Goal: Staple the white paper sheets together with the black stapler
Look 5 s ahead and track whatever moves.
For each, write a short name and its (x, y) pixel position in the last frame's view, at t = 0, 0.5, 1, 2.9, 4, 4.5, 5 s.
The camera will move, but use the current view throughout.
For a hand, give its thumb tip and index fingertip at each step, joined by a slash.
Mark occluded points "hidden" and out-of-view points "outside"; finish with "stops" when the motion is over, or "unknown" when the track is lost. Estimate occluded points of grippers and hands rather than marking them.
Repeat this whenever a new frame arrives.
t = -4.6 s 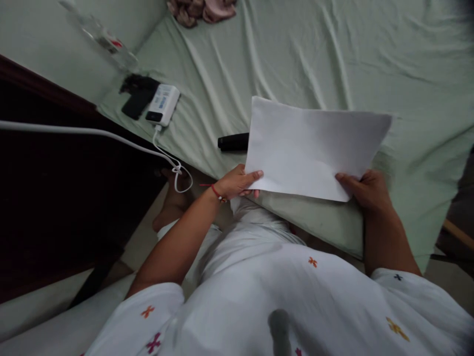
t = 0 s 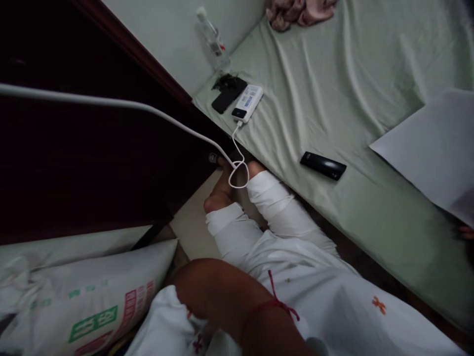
stack of white paper sheets: hidden hidden outside (468, 147) hidden (418, 149) (397, 151)
black stapler: (323, 165) (323, 165) (323, 165) (323, 165) (304, 163) (298, 163) (293, 163)

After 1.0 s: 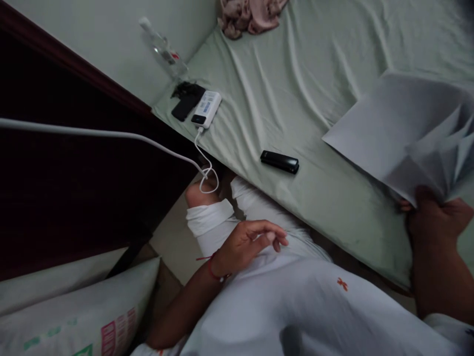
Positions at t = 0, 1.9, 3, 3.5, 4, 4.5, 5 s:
stack of white paper sheets: (400, 136) (392, 132) hidden (355, 138) (341, 141) (335, 143) (339, 143)
black stapler: (279, 161) (279, 161) (263, 162) (259, 162) (255, 162) (254, 162) (259, 162)
left hand: (276, 235)/(284, 237) (249, 185)/(254, 182) (249, 166)/(265, 153) (242, 169)/(262, 155) (242, 168)/(261, 154) (246, 155)/(259, 138) (274, 155)/(275, 141)
right hand: (410, 194)/(416, 200) (418, 181)/(443, 192) unknown

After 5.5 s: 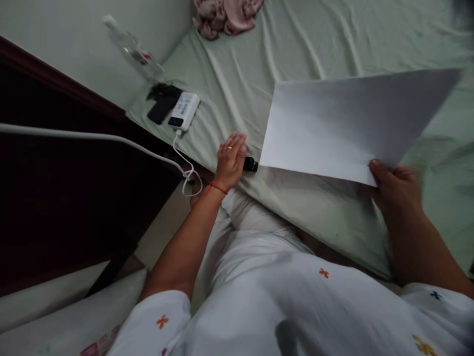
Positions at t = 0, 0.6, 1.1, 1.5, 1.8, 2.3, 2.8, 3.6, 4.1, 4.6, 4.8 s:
stack of white paper sheets: (337, 129) (301, 171) (306, 167) (310, 165) (311, 163) (312, 163) (311, 165) (312, 163) (314, 161) (312, 164) (317, 159)
left hand: (245, 146)/(249, 138) (259, 194)/(255, 198) (255, 196)/(250, 205) (258, 197)/(252, 207) (256, 197)/(252, 207) (253, 196)/(250, 205) (253, 195)/(251, 205) (255, 196)/(250, 211) (255, 198)/(252, 210) unknown
right hand: (361, 164)/(369, 166) (343, 177)/(346, 181) (348, 172)/(347, 175) (349, 170)/(352, 176) (350, 170)/(350, 172) (351, 170)/(352, 172) (350, 171)/(350, 174) (350, 171)/(353, 174) (351, 169)/(354, 174) (354, 172)/(356, 174) (359, 173)/(362, 177)

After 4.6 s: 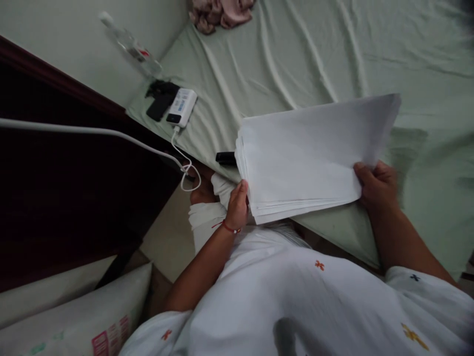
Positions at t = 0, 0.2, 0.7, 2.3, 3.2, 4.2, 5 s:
stack of white paper sheets: (310, 158) (313, 153) (346, 152) (352, 150) (321, 154) (322, 153) (315, 144)

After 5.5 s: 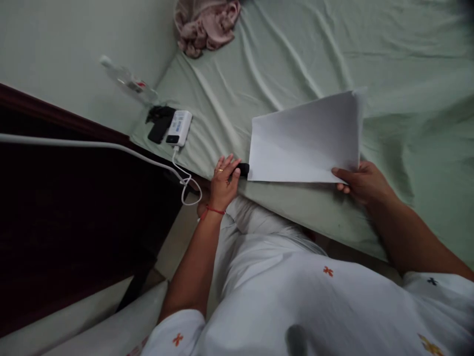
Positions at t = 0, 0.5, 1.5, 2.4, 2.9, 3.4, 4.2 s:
stack of white paper sheets: (305, 141) (310, 137) (320, 126) (289, 167) (290, 161) stops
black stapler: (238, 169) (240, 170) (236, 164) (223, 166) stops
left hand: (239, 170)/(241, 160) (241, 171)/(243, 162) (226, 169)/(240, 156) (251, 192)/(245, 203) (247, 196)/(246, 205) (251, 199)/(246, 209) (245, 192)/(243, 201)

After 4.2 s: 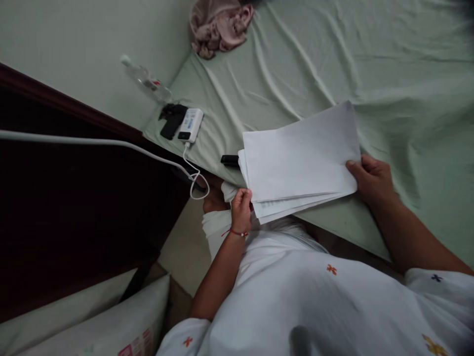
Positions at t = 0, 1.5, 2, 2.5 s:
stack of white paper sheets: (299, 161) (329, 129) (344, 158) (354, 136)
left hand: (252, 188)/(249, 198) (256, 166)/(249, 164) (273, 167)/(264, 147) (272, 159)/(264, 141)

